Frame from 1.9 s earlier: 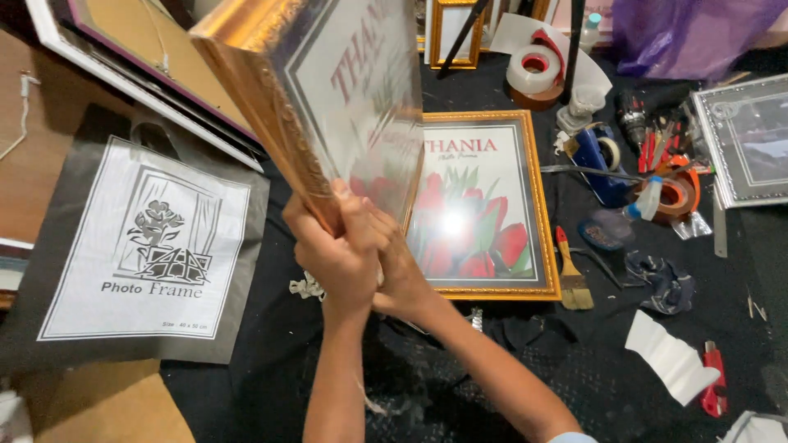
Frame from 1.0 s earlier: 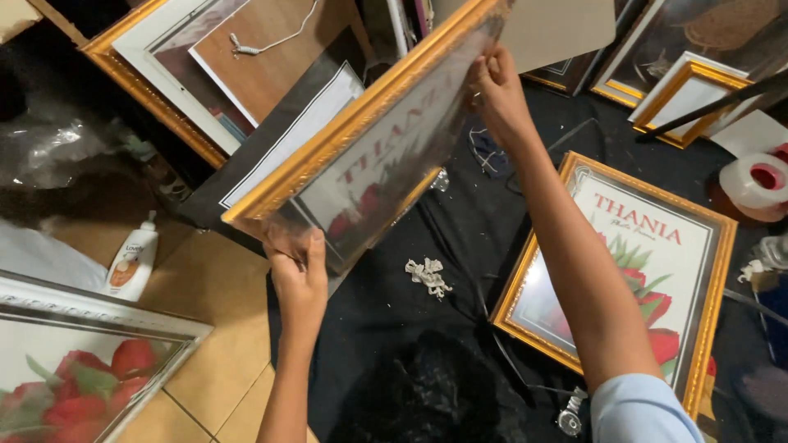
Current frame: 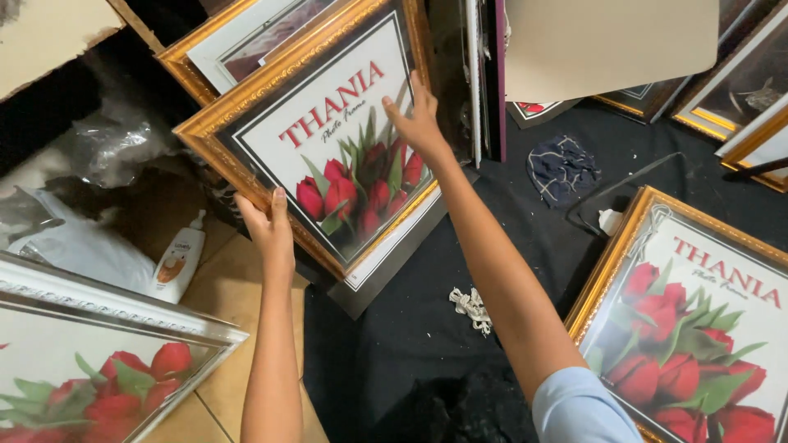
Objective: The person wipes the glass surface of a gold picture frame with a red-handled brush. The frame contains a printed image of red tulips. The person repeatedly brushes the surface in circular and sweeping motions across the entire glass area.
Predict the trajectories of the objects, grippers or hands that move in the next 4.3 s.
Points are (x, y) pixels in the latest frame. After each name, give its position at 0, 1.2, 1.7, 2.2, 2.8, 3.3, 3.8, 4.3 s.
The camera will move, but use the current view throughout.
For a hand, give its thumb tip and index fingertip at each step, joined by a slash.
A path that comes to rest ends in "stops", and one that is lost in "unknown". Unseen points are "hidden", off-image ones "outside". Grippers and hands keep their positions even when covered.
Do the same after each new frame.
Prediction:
gold picture frame with tulip print, plastic-wrapped: (332, 141) (384, 188) stops
red-handled brush: outside outside outside outside (728, 433) (712, 415) outside outside
left hand: (275, 189)/(243, 176) (621, 357)/(597, 319) (638, 347)/(595, 290) (608, 323)/(578, 282) (591, 316)/(583, 282) (590, 314)/(582, 281) outside outside
right hand: (384, 99)/(413, 72) outside outside outside (713, 430)/(712, 429) (702, 406)/(701, 401) outside outside

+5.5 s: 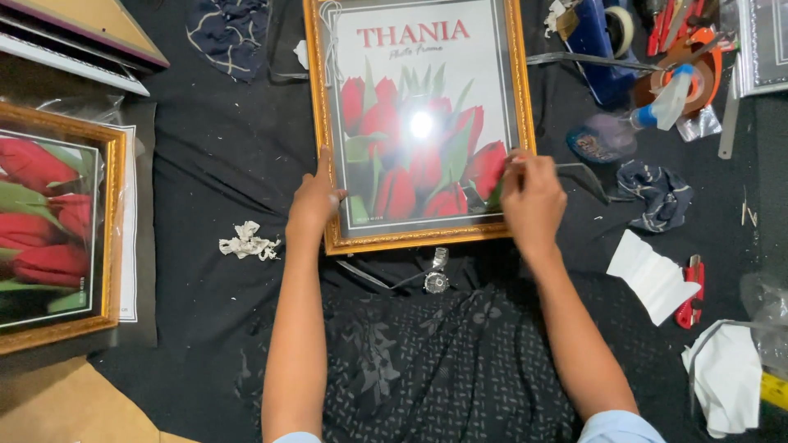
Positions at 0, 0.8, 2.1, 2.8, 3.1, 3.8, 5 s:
red-handled brush: (512, 170) (500, 164) (579, 161) (429, 223) (522, 198) (475, 213) (422, 206)
right hand: (506, 171)/(510, 175) (486, 167)/(484, 163) (553, 184)/(560, 188) (419, 234)/(411, 228) (512, 202)/(507, 196) (473, 229)/(472, 218) (422, 215)/(408, 205)

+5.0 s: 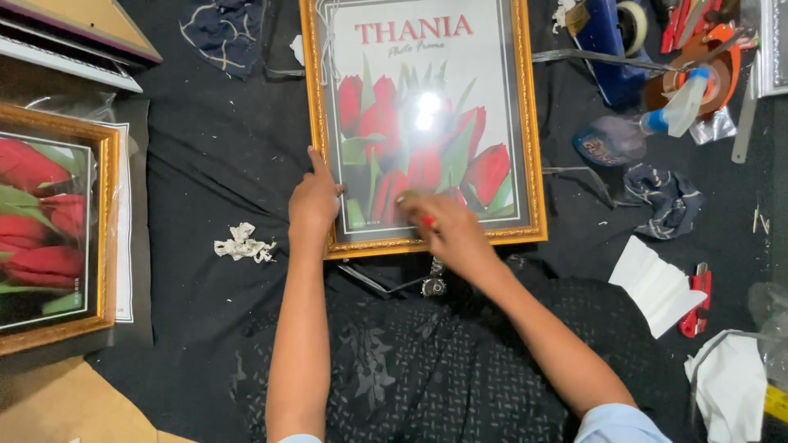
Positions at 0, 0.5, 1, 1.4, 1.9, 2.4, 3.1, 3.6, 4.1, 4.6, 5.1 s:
red-handled brush: (419, 214) (495, 161) (411, 244) (456, 227) (401, 247) (332, 225) (567, 164) (363, 169) (451, 153) (332, 125) (573, 116)
left hand: (341, 187)/(311, 154) (342, 189)/(310, 155) (342, 188)/(311, 152) (342, 190)/(311, 154) (333, 190)/(311, 156) (298, 150)/(278, 123) (433, 224)/(424, 214) (472, 282)/(463, 270) (468, 272)/(457, 259) (450, 283)/(437, 273) (462, 270)/(434, 279)
right hand: (419, 224)/(404, 213) (486, 168)/(487, 156) (411, 258)/(402, 251) (460, 240)/(447, 236) (418, 264)/(389, 255) (341, 233)/(323, 222) (552, 166)/(554, 162) (352, 166)/(362, 156) (455, 161)/(454, 159) (317, 130)/(323, 119) (560, 118)/(558, 122)

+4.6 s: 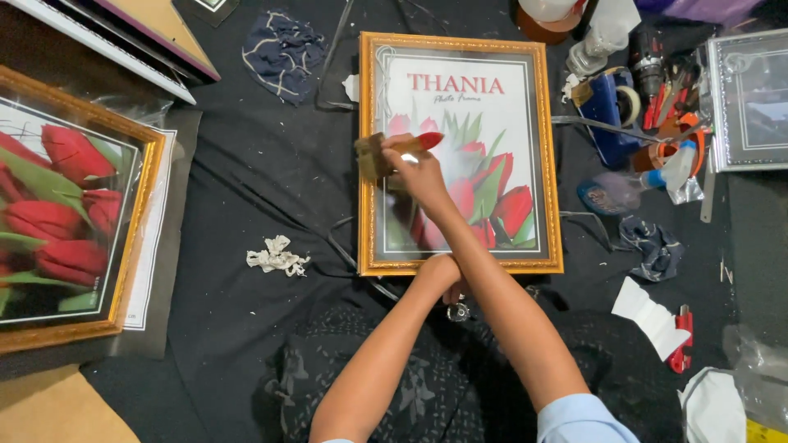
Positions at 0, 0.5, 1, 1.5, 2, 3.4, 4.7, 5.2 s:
red-handled brush: (396, 149) (595, 164) (382, 145) (519, 144) (440, 132) (388, 109) (390, 104) (596, 97)
left hand: (479, 304)/(463, 295) (490, 292)/(461, 301) (462, 276)/(462, 276) (483, 290)/(462, 300) (476, 289)/(463, 300) (473, 298)/(461, 298) (438, 240)/(423, 223) (456, 236)/(430, 216)
right hand: (384, 151)/(387, 143) (584, 165)/(583, 168) (380, 151)/(379, 146) (507, 140)/(509, 135) (445, 149)/(444, 131) (372, 117)/(376, 113) (385, 100)/(389, 93) (586, 103)/(589, 94)

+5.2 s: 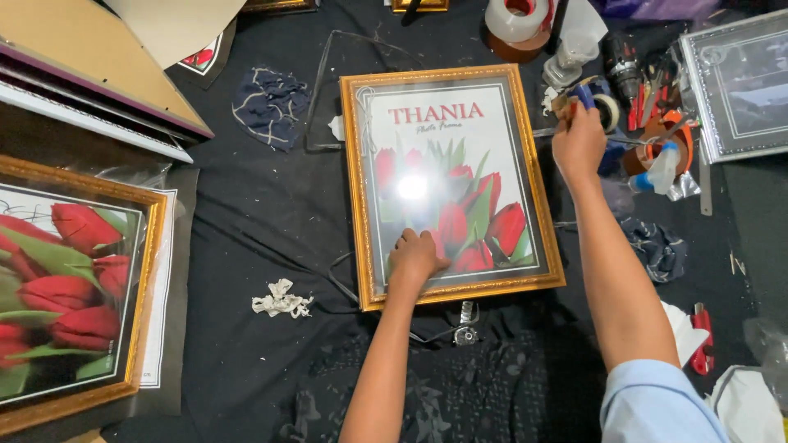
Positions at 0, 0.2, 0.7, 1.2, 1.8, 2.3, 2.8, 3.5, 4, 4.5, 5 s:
red-handled brush: (571, 111) (501, 134) (380, 129) (553, 90) (355, 107) (546, 105) (342, 118) (533, 75) (350, 106) (452, 72) (495, 54)
right hand: (562, 118)/(564, 109) (505, 140)/(506, 133) (369, 129)/(376, 127) (545, 95)/(544, 96) (348, 113)/(347, 111) (539, 103)/(537, 98) (353, 127)/(346, 122) (534, 87)/(533, 82) (358, 117)/(353, 111) (449, 67)/(449, 64) (496, 68)/(496, 62)

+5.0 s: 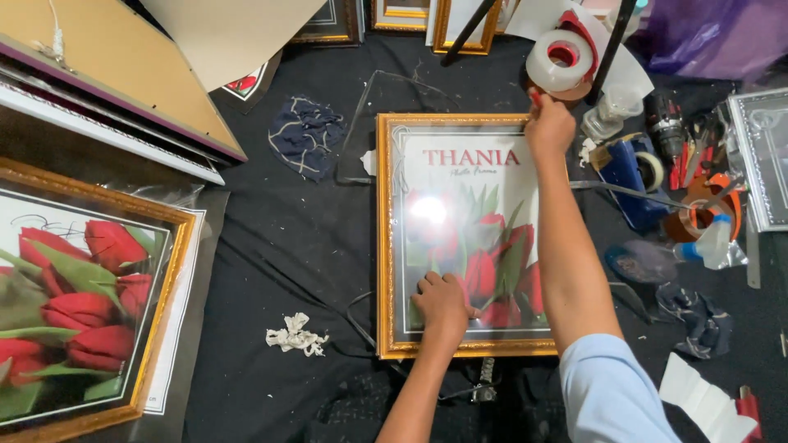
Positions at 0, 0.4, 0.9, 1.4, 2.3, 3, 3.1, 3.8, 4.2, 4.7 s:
red-handled brush: (537, 101) (409, 91) (390, 178) (406, 311) (418, 361) (632, 365) (624, 338) (610, 185) (623, 325) (587, 236)
left hand: (475, 315)/(447, 286) (473, 313)/(447, 285) (449, 299)/(439, 299) (365, 241)/(365, 233) (395, 233)/(384, 232) (472, 292)/(454, 252) (469, 303)/(457, 257) stops
right hand: (537, 114)/(538, 109) (409, 112)/(409, 108) (388, 187)/(396, 186) (421, 326)/(396, 317) (411, 364)/(404, 354) (623, 356)/(622, 349) (614, 331)/(612, 328) (602, 190)/(599, 183) (615, 332)/(620, 332) (579, 239)/(586, 241)

